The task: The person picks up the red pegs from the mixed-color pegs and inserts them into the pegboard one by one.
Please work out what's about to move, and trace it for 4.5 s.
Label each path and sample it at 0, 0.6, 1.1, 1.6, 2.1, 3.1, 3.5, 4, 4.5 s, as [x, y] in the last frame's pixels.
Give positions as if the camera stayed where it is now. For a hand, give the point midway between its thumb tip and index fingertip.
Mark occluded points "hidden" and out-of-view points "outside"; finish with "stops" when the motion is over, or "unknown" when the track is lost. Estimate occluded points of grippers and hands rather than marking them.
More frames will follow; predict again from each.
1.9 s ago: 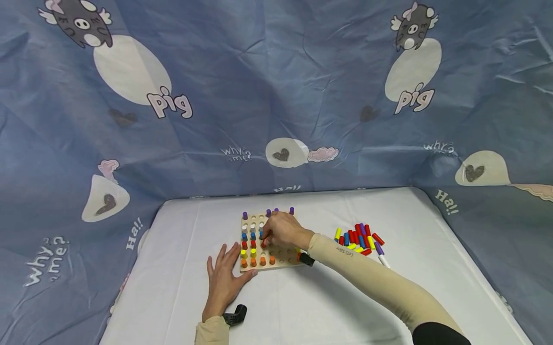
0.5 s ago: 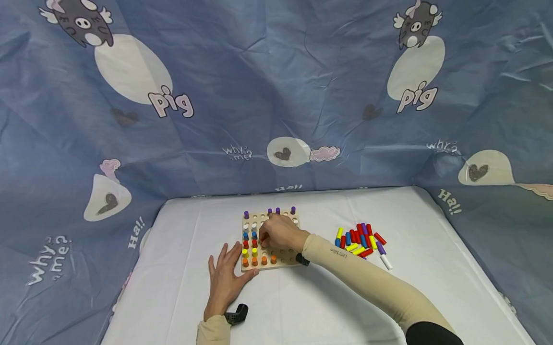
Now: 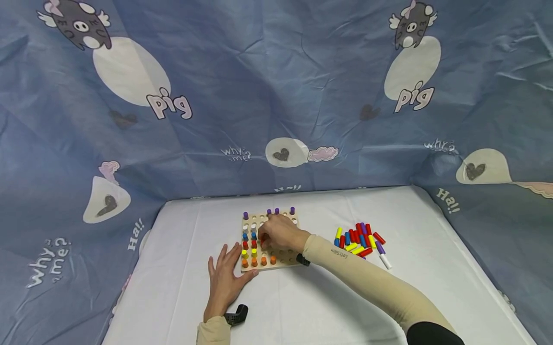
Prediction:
right hand: [256, 244] [268, 234] [300, 230] [328, 245] [340, 263] [336, 267] [336, 267] stops

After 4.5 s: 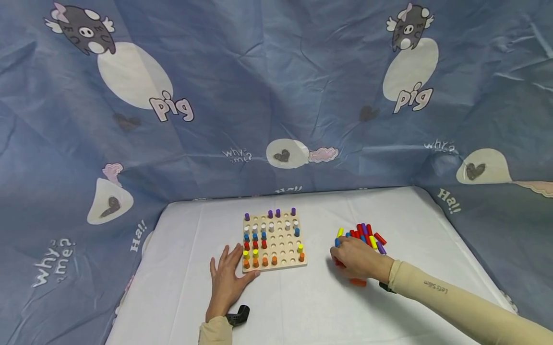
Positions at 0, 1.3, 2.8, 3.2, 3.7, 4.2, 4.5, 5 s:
red peg: [340, 265] [325, 244] [291, 230] [284, 234] [277, 239] stops
right hand: [333, 265] [317, 244] [284, 232] [279, 235] [272, 240] [272, 241] stops

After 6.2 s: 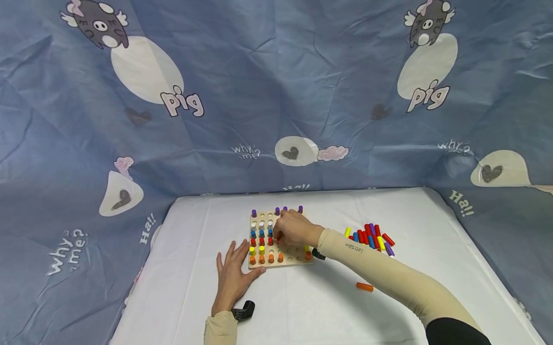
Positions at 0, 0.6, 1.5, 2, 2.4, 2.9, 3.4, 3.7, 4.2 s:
red peg: hidden hidden [352, 254] [352, 254] [352, 254] [350, 256] [350, 256] [348, 253] [346, 244]
right hand: [272, 243] [279, 235] [330, 232] [347, 250] [347, 255] [346, 258] [345, 257] [344, 256] [339, 247]

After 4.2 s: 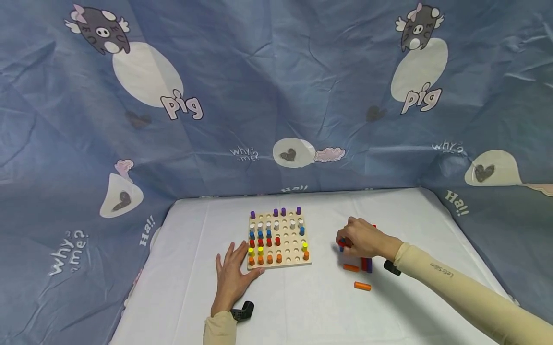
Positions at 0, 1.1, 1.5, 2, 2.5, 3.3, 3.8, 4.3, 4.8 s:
red peg: [343, 243] [329, 231] [316, 228] [304, 233] [293, 235] [289, 237] stops
right hand: [337, 246] [320, 233] [308, 230] [295, 233] [286, 233] [283, 235] [281, 239] stops

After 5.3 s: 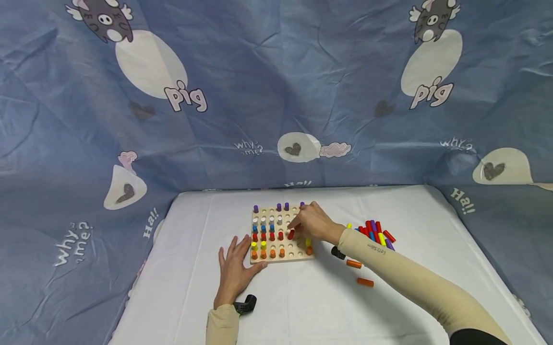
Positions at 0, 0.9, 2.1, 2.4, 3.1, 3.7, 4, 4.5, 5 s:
red peg: [363, 231] [363, 231] [363, 231] [362, 230] [361, 231] [361, 228] [359, 219] [347, 217] [329, 218]
right hand: [285, 232] [286, 232] [353, 230] [353, 230] [353, 232] [353, 228] [351, 222] [340, 218] [321, 219]

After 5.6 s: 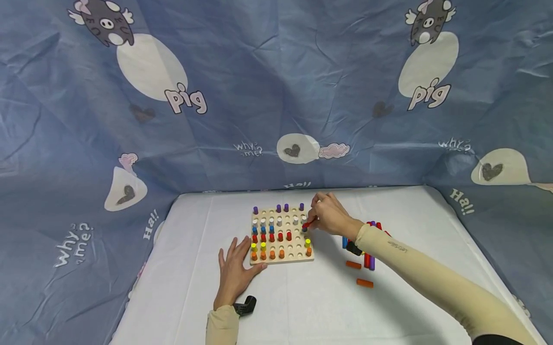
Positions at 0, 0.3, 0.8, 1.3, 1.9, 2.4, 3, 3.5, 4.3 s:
red peg: [308, 223] [303, 228] [298, 232] stops
right hand: [302, 227] [296, 230] [292, 232] [291, 236] [292, 237] [290, 239] [303, 224] [350, 213] [374, 226]

